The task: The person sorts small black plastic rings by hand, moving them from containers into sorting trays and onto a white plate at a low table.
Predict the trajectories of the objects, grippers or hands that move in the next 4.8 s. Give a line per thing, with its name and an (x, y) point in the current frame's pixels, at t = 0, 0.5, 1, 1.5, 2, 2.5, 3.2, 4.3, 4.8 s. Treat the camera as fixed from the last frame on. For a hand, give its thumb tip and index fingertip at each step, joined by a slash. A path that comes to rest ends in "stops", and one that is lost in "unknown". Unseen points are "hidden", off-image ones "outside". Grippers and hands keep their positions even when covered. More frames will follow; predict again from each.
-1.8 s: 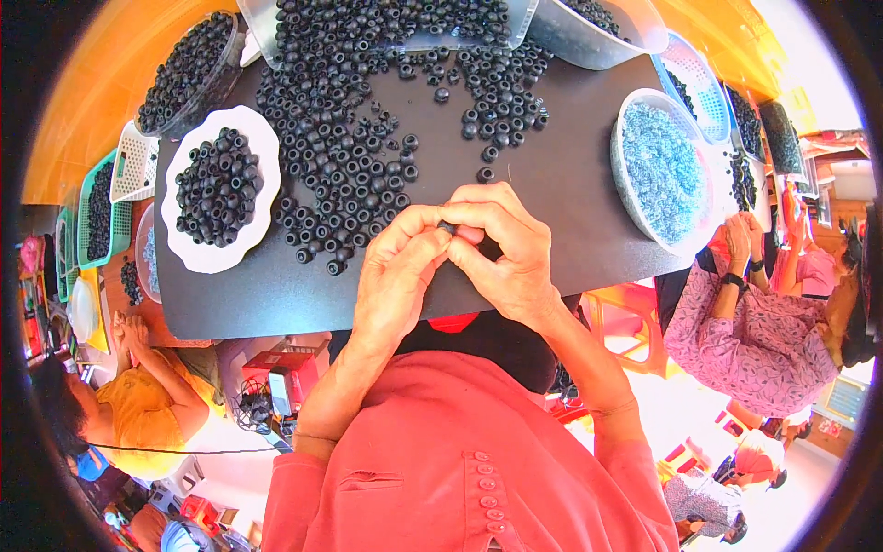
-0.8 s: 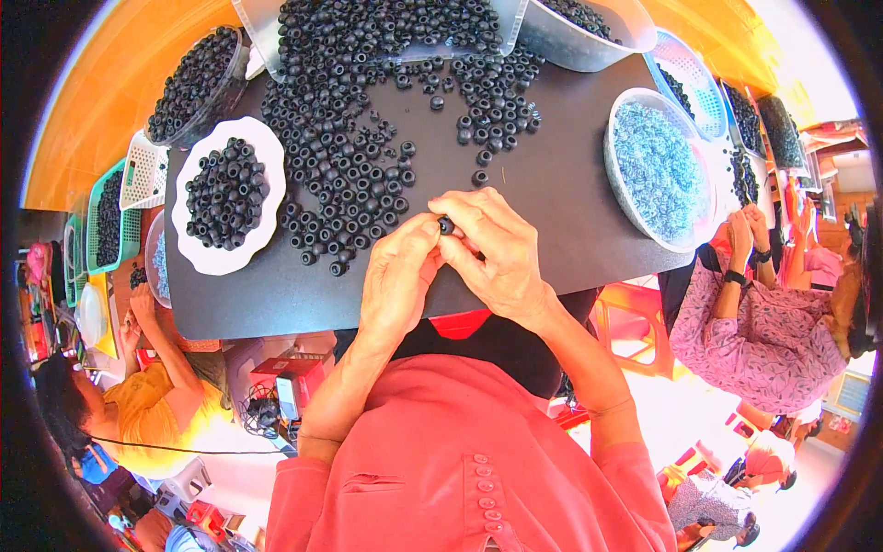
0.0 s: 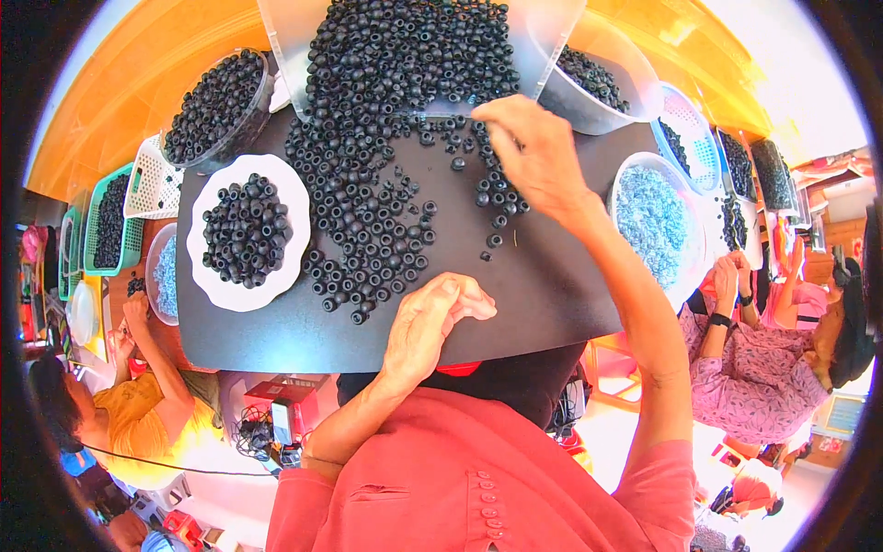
small black plastic ring: hidden (444, 161) (459, 275) (464, 281) (471, 291) (479, 302) (466, 289) (470, 304) (468, 299)
left hand: (444, 282)/(477, 296) (462, 292)/(480, 296) (444, 274)/(461, 260) (456, 279)/(464, 268) (471, 304)/(467, 279) (480, 313)/(477, 292) (464, 301)/(466, 276) (467, 315)/(471, 303) (465, 308)/(463, 294)
right hand: (493, 127)/(486, 114) (447, 168)/(439, 156) (476, 278)/(465, 264) (480, 291)/(473, 274) (487, 290)/(481, 279) (490, 299)/(488, 297) (482, 292)/(478, 285) (480, 313)/(485, 301) (475, 308)/(479, 296)

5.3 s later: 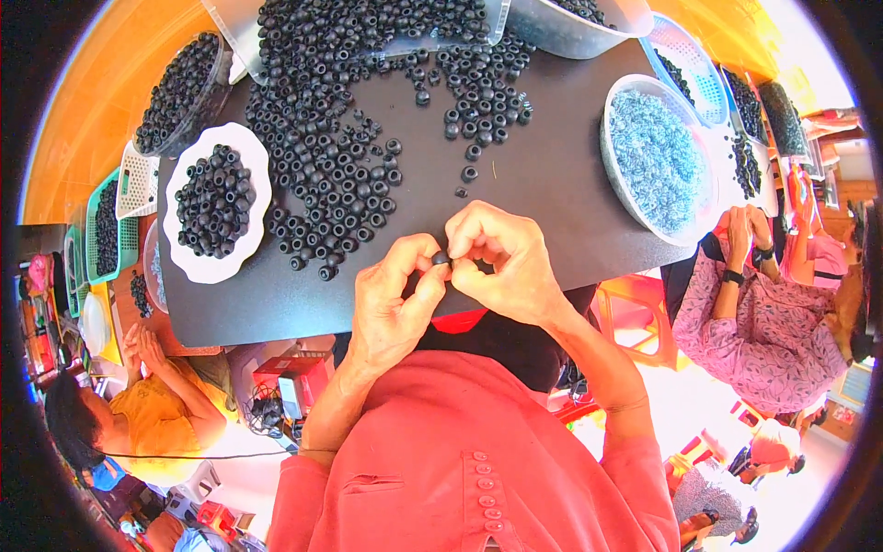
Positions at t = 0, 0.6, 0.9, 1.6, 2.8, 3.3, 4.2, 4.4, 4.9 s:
small black plastic ring: (440, 258) (448, 262) (427, 249) (446, 258) (457, 244) (439, 224) (447, 233) stops
left hand: (439, 273)/(434, 255) (446, 275)/(442, 257) (424, 265)/(420, 242) (443, 270)/(445, 254) (457, 252)/(460, 235) (434, 228)/(441, 216) (444, 239)/(451, 227) stops
right hand: (454, 262)/(463, 257) (459, 269)/(456, 257) (486, 261)/(492, 256) (437, 168)/(431, 150) (533, 108)/(533, 100) (460, 226)/(457, 214) (462, 238)/(460, 223) (461, 239)/(461, 228) (454, 216)/(446, 205)

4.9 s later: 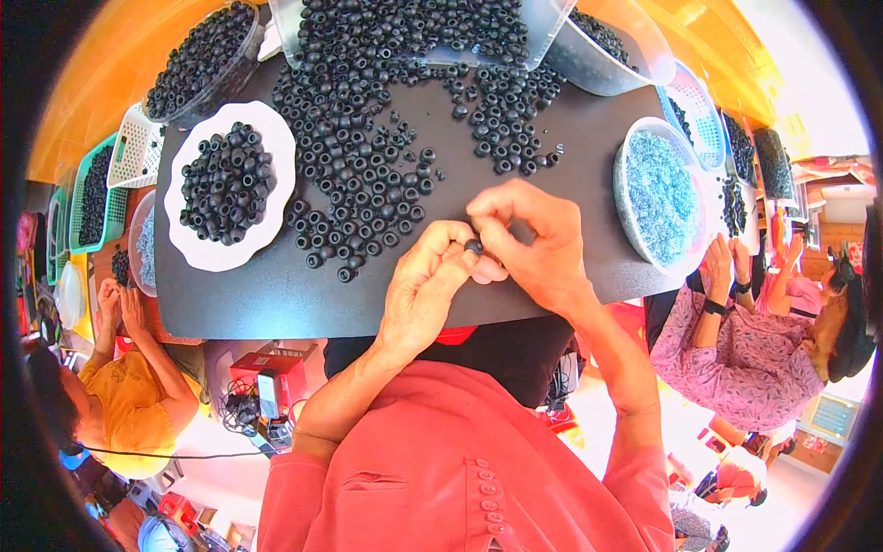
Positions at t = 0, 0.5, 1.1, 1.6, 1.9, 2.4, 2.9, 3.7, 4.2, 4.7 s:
left hand: (466, 250)/(473, 247) (460, 251)/(469, 247) (460, 250)/(470, 243) (454, 250)/(468, 244) (455, 250)/(467, 244) (456, 247)/(468, 242) (455, 247)/(473, 236) (464, 241)/(482, 226) (464, 235)/(484, 224) (458, 232)/(480, 228)
right hand: (481, 231)/(477, 219) (468, 194)/(455, 182) (485, 256)/(485, 249) (489, 232)/(485, 225) (482, 226)/(474, 217) (490, 241)/(482, 226) (481, 250)/(478, 231) (486, 254)/(481, 223) (476, 248)/(477, 220) (474, 246)/(479, 212)

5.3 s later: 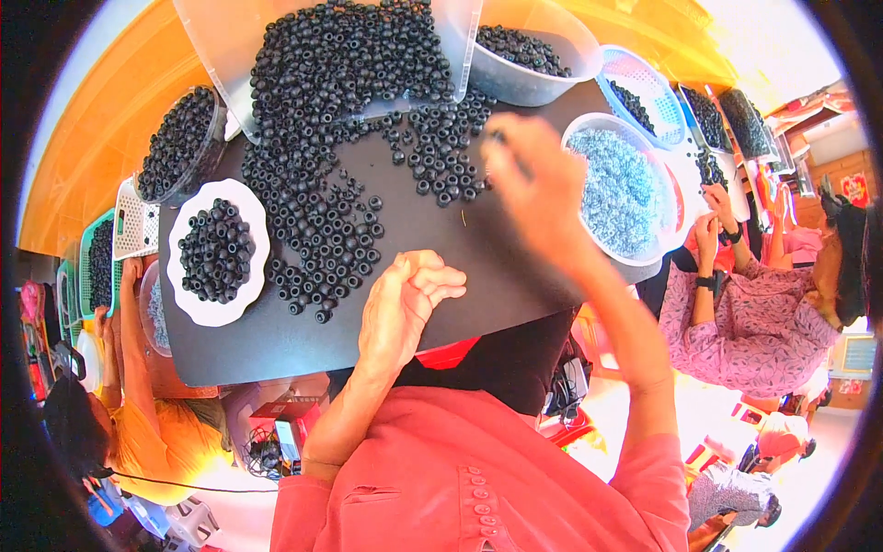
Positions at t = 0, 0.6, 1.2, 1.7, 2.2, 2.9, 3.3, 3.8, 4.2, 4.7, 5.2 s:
small black plastic ring: (493, 188) (497, 194) (442, 257) (442, 258) (443, 263) (440, 262) (438, 264) (442, 263) (431, 261) (432, 270) (418, 263)
left hand: (396, 258)/(434, 263) (413, 262)/(441, 260) (440, 264)/(446, 244) (439, 266)/(446, 255) (441, 271)/(449, 261) (438, 270)/(448, 254) (433, 269)/(448, 257) (434, 268)/(449, 262) (429, 267)/(444, 258) (420, 275)/(435, 265) (410, 271)/(427, 260)
right hand: (486, 156)/(493, 134) (499, 203)/(496, 189) (455, 255)/(447, 252) (496, 165)/(492, 153) (506, 184)/(499, 172) (452, 257)/(445, 253) (454, 263)/(442, 255) (458, 255)/(453, 242) (443, 267)/(437, 258) (370, 203)/(368, 193) (425, 248)/(412, 247)

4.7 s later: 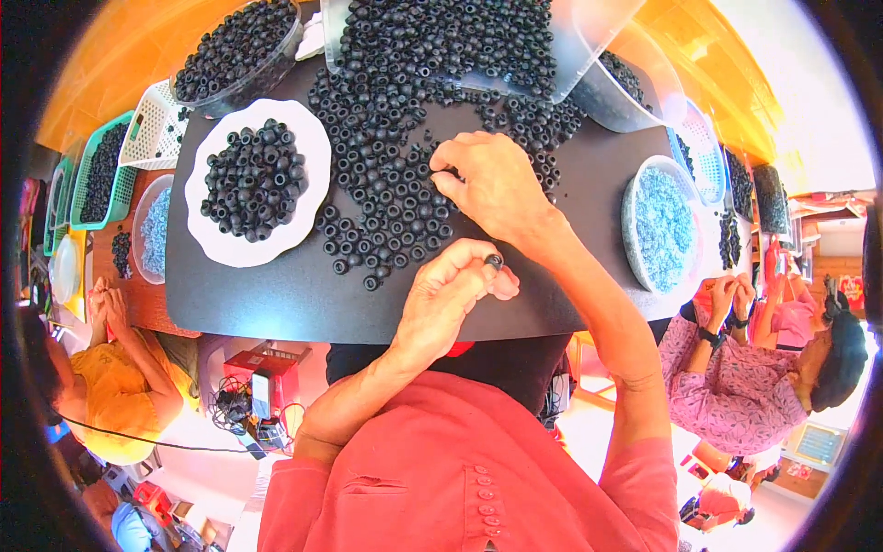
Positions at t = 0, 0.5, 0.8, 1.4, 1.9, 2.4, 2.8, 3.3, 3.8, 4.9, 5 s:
right hand: (442, 175)/(442, 164) (498, 239)/(484, 234) (512, 250)/(499, 246) (511, 254)/(504, 245) (510, 254)/(508, 243) (505, 257)/(503, 238) (505, 258)/(502, 236) (511, 255)/(508, 242) (511, 255)/(508, 243) (488, 262)/(496, 236) (488, 260)/(496, 235)

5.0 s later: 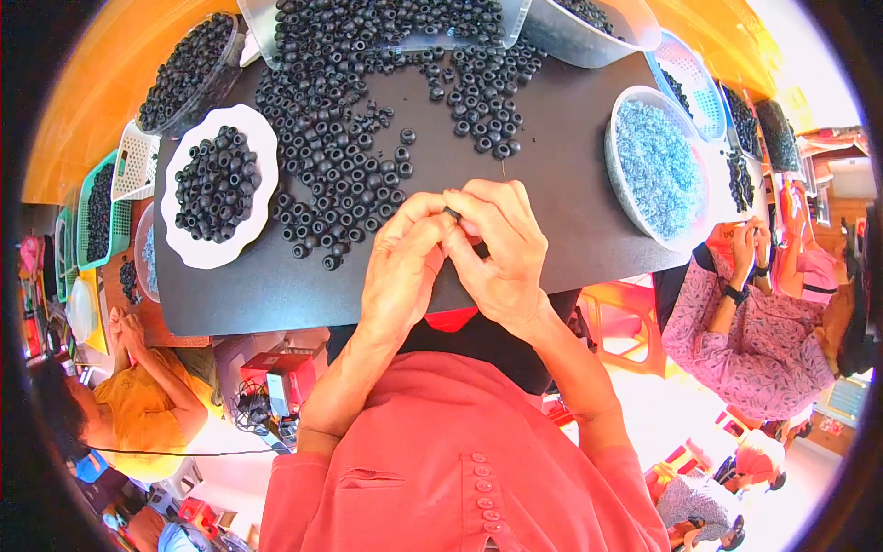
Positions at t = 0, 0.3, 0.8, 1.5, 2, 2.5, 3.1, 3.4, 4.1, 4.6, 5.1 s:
small black plastic ring: (451, 213) (454, 211) (454, 212) (455, 221) (594, 62) hidden hidden hidden hidden hidden hidden
small black plastic ring: hidden hidden hidden hidden hidden hidden hidden (461, 214) (460, 229) (458, 229) (445, 240)
left hand: (438, 222)/(454, 209) (439, 220)/(461, 213) (437, 220)/(454, 207) (437, 212)/(464, 221) (420, 222)/(460, 240) (443, 229)/(474, 246) (452, 235)/(471, 236) (446, 224)/(455, 201) (456, 237)/(460, 225) (455, 239)/(466, 236) (444, 246)/(448, 237)
right hand: (453, 225)/(452, 197) (455, 227)/(455, 190) (459, 228)/(450, 193) (454, 228)/(453, 202) (582, 71)/(589, 54) (488, 100)/(481, 88) (485, 121)/(484, 111) (470, 223)/(467, 207) (474, 236)/(476, 224) (474, 239)/(475, 225) (528, 216)/(532, 207)

